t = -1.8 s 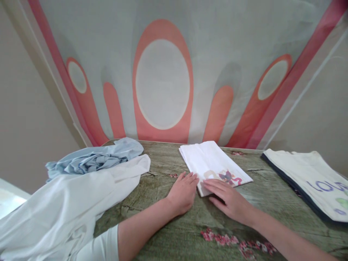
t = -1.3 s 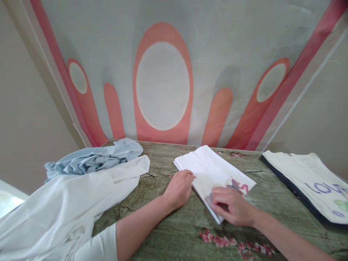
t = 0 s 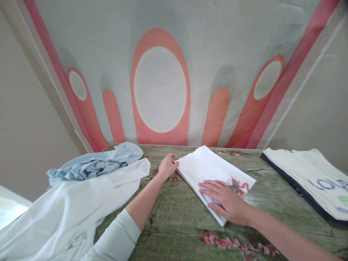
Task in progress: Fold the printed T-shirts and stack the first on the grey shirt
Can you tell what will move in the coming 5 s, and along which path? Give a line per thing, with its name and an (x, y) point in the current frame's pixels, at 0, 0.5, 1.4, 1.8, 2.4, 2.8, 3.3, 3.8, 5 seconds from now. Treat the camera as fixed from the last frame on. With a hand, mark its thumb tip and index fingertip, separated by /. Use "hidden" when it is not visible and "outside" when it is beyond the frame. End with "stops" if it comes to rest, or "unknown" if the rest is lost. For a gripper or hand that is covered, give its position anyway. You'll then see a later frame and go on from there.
white T-shirt with cartoon print: (214, 176) (214, 176) (214, 179) (209, 168) (215, 172) (217, 170) (214, 170) (213, 170) (215, 177)
left hand: (178, 163)/(176, 158) (180, 164)/(184, 159) (181, 165)/(181, 159) (180, 174)/(177, 161) (201, 179)/(200, 179) (193, 175)/(198, 169) (186, 177)/(189, 170) (182, 185)/(187, 183) (207, 213)/(209, 197)
right hand: (209, 206)/(199, 193) (209, 217)/(196, 194) (204, 235)/(190, 205) (239, 206)/(213, 189) (232, 175)/(229, 172) (210, 209)/(201, 186) (222, 206)/(205, 196) (225, 201)/(216, 196) (215, 160)/(213, 152)

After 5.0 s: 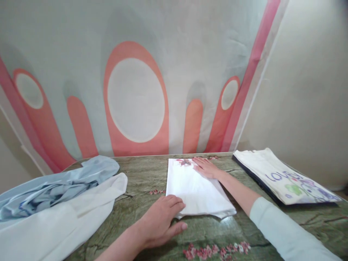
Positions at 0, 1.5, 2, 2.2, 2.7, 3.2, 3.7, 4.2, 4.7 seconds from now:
white T-shirt with cartoon print: (195, 186) (196, 191) (205, 195) (203, 195) (203, 197) (202, 197) (203, 196) (204, 193) (238, 213)
left hand: (187, 227)/(189, 208) (190, 200)/(186, 184) (191, 222)/(190, 200) (204, 250)/(202, 218) (185, 254)/(192, 233) (186, 249)/(197, 233) (179, 233)/(186, 218) (175, 223)/(182, 214) (171, 185)/(170, 171)
right hand: (194, 168)/(193, 160) (202, 192)/(199, 177) (235, 197)/(229, 181) (232, 224)/(221, 201) (257, 232)/(236, 215) (251, 226)/(233, 218) (247, 231)/(231, 220) (246, 223)/(236, 213) (288, 192)/(273, 175)

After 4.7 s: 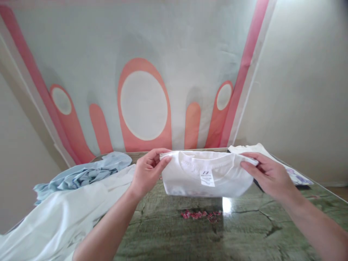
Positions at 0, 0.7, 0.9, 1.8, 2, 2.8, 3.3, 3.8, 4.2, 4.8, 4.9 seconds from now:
white T-shirt with cartoon print: (207, 174) (194, 195) (192, 188) (191, 178) (189, 176) stops
left hand: (170, 159)/(169, 154) (174, 163)/(174, 164) (173, 160)/(173, 159) (197, 179)/(198, 171) (199, 187)/(200, 176) (199, 183)/(199, 173) (200, 183)/(199, 173) (188, 170)/(188, 161) (187, 171)/(188, 166) (185, 163)/(189, 161) (187, 165)/(189, 162)
right hand: (242, 166)/(238, 157) (206, 166)/(206, 167) (204, 161)/(204, 162) (204, 158)/(202, 153) (192, 181)/(188, 169) (195, 173)/(193, 163) (196, 162)/(194, 155) (192, 167)/(189, 158) (193, 167)/(187, 164) stops

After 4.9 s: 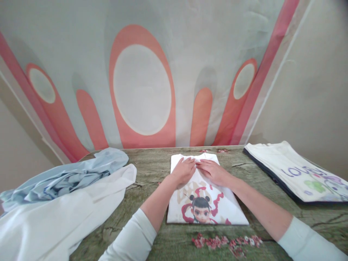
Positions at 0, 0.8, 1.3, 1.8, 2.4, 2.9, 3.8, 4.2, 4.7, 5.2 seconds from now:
left hand: (195, 168)/(198, 163) (188, 164)/(186, 156) (178, 164)/(180, 156) (181, 198)/(176, 181) (194, 210)/(194, 189) (195, 212)/(193, 188) unknown
right hand: (202, 171)/(195, 167) (199, 170)/(197, 159) (199, 170)/(197, 159) unknown

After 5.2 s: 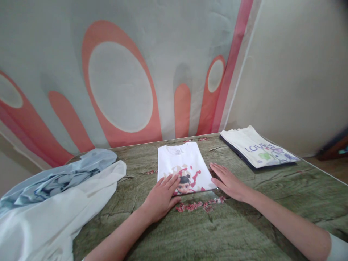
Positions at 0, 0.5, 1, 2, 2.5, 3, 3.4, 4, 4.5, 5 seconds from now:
white T-shirt with cartoon print: (183, 166) (180, 167) (180, 166) (177, 162) (175, 160) stops
left hand: (181, 199)/(182, 180) (153, 184)/(164, 173) (186, 208)/(188, 187) (172, 197)/(180, 187) (199, 168)/(197, 163) (206, 160)/(199, 154) (203, 159)/(201, 157) (200, 161)/(203, 158) (192, 169)/(199, 162) (175, 191)/(187, 177)
right hand: (213, 182)/(209, 167) (207, 237)/(190, 200) (202, 197)/(193, 178) (212, 158)/(205, 154) (208, 158)/(206, 156) (206, 152)/(206, 154) (205, 150)/(205, 152) (203, 153)/(202, 151) stops

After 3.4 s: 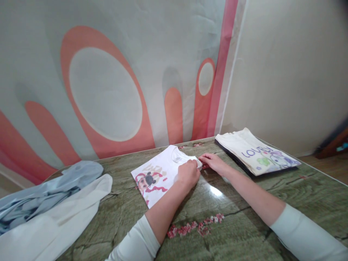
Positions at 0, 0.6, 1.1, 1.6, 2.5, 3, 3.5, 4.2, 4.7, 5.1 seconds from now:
left hand: (198, 169)/(195, 166) (194, 171)/(197, 167) (186, 182)/(193, 172) (166, 210)/(180, 192) (166, 206)/(169, 202) (166, 203)/(169, 202) (158, 227)/(165, 218) (157, 223)/(161, 218) (162, 235)/(168, 225) (169, 243)/(173, 210)
right hand: (199, 159)/(199, 160) (197, 162)/(196, 159) (199, 163)/(196, 159) (198, 164)/(197, 161) (190, 178)/(186, 173) (190, 184)/(184, 174) (192, 183)/(184, 174) (192, 184)/(184, 176) (193, 179)/(186, 175) (200, 163)/(201, 160)

